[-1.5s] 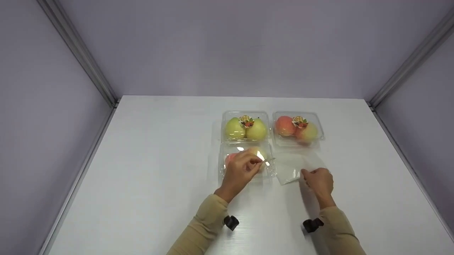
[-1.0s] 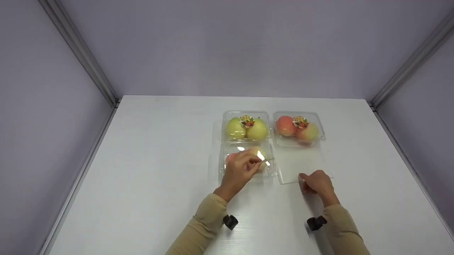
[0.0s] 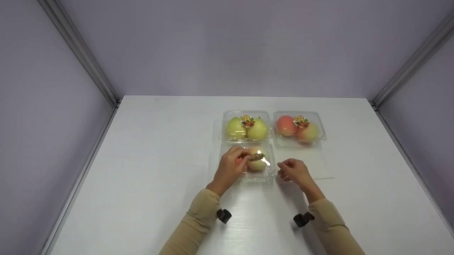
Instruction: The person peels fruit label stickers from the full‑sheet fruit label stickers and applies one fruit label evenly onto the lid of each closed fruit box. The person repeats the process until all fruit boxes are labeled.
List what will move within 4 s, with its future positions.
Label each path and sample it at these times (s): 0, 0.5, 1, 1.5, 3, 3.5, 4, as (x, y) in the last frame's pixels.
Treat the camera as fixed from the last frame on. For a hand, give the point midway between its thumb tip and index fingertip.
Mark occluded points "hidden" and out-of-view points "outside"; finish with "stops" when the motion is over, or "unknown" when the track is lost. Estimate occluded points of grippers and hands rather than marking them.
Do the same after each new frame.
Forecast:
left hand: (251, 154) (247, 151) (246, 149) stops

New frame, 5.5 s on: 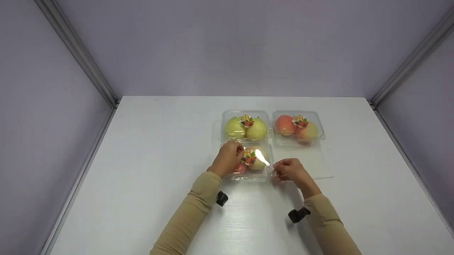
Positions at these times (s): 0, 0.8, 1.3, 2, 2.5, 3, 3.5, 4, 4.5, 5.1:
left hand: (243, 150) (243, 151) (243, 149) (252, 157) (257, 164) (259, 165) (254, 160) (254, 162) (254, 166) (246, 164)

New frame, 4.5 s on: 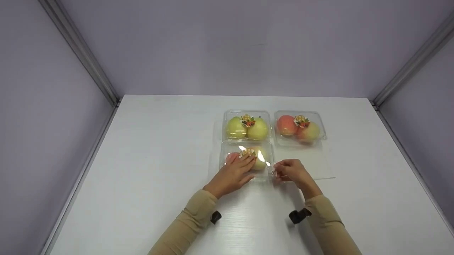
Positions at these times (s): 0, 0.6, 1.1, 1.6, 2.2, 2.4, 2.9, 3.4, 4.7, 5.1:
colorful fruit label sticker: (248, 154) (248, 154) (248, 154) (248, 154) (248, 154) (248, 154) (248, 154) (248, 154) (242, 157) (237, 157)
clear box with red and pale peaches: (248, 161) (248, 161) (248, 161) (248, 161) (248, 161) (248, 161) (248, 161) (247, 161) (242, 161) (237, 161)
left hand: (255, 166) (247, 164) (244, 158) (253, 160) (242, 154) (234, 152) (227, 153) (223, 156) (216, 158) (211, 158)
right hand: (275, 166) (275, 166) (275, 166) (275, 167) (274, 166) (274, 166) (275, 166) (274, 167) (269, 168) (264, 168)

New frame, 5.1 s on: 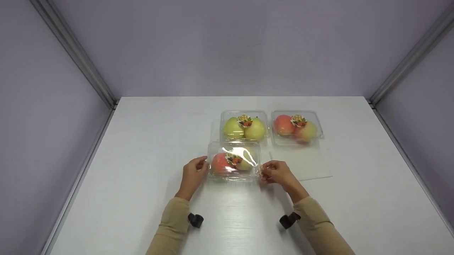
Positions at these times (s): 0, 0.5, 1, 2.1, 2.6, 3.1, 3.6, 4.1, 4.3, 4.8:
colorful fruit label sticker: (233, 158) (227, 156) (220, 157) (209, 156) (205, 156) (199, 155) (194, 155) (192, 151) stops
clear box with red and pale peaches: (234, 161) (227, 161) (220, 160) (210, 160) (205, 160) (200, 160) (195, 159) (192, 156) stops
left hand: (209, 159) (202, 159) (196, 158) (185, 158) (179, 158) (175, 159) (171, 159) (168, 157) (167, 157) (167, 163)
right hand: (262, 168) (254, 168) (248, 169) (237, 169) (232, 168) (227, 168) (223, 166) (219, 163) stops

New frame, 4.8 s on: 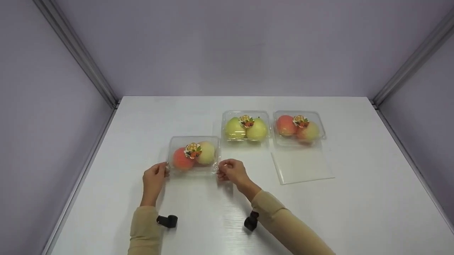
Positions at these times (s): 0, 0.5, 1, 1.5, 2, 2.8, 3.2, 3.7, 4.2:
colorful fruit label sticker: (193, 151) (192, 149) (193, 144) (193, 143) (193, 143) (193, 142) (192, 139) (192, 134) (191, 128)
clear box with red and pale peaches: (194, 155) (194, 153) (194, 148) (194, 148) (194, 148) (194, 146) (194, 143) (193, 138) (193, 132)
left hand: (168, 163) (170, 159) (170, 156) (175, 161) (191, 162) (195, 160) (194, 157) (194, 152) (194, 146)
right hand: (219, 165) (218, 165) (218, 160) (219, 162) (219, 167) (223, 172) stops

